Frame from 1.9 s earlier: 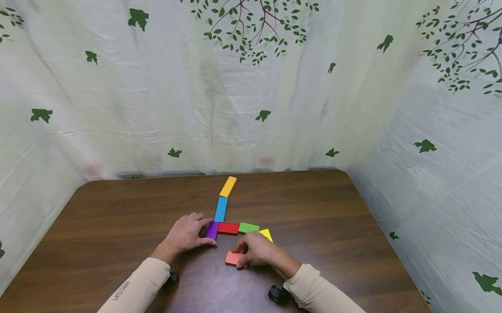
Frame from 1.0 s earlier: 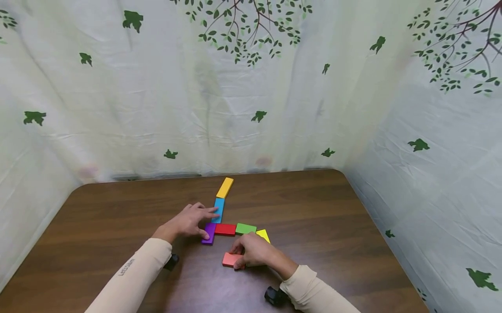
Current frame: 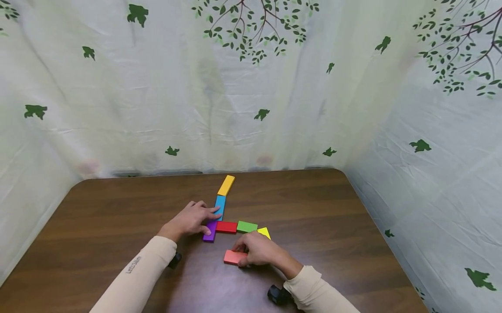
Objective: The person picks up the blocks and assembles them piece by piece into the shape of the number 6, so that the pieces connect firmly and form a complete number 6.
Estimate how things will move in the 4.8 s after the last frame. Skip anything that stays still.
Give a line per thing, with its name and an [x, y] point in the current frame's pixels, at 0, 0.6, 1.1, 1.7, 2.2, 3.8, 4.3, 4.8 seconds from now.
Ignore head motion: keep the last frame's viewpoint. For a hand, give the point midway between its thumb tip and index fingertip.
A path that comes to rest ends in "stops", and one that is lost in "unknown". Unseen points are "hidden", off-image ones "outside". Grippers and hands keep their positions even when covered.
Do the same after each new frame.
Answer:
salmon pink block: [235, 258] [226, 256] [217, 253] [210, 251] stops
right hand: [228, 258] [219, 257] [210, 254] [203, 252] [203, 251] [203, 252] [206, 249] [232, 252]

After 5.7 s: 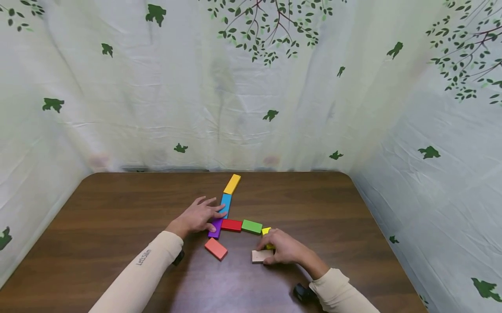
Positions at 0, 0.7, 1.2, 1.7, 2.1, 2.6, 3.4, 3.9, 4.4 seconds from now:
beige wooden block: [263, 256] [251, 258] [242, 258] [236, 258] stops
right hand: [252, 257] [241, 258] [231, 260] [227, 260] [225, 260] [245, 243] [263, 238] stops

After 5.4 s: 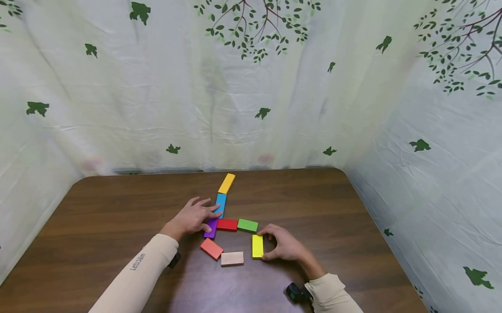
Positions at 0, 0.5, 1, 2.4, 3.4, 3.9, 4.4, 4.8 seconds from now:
right hand: [252, 246] [247, 247] [244, 248] [247, 231] [242, 227] stops

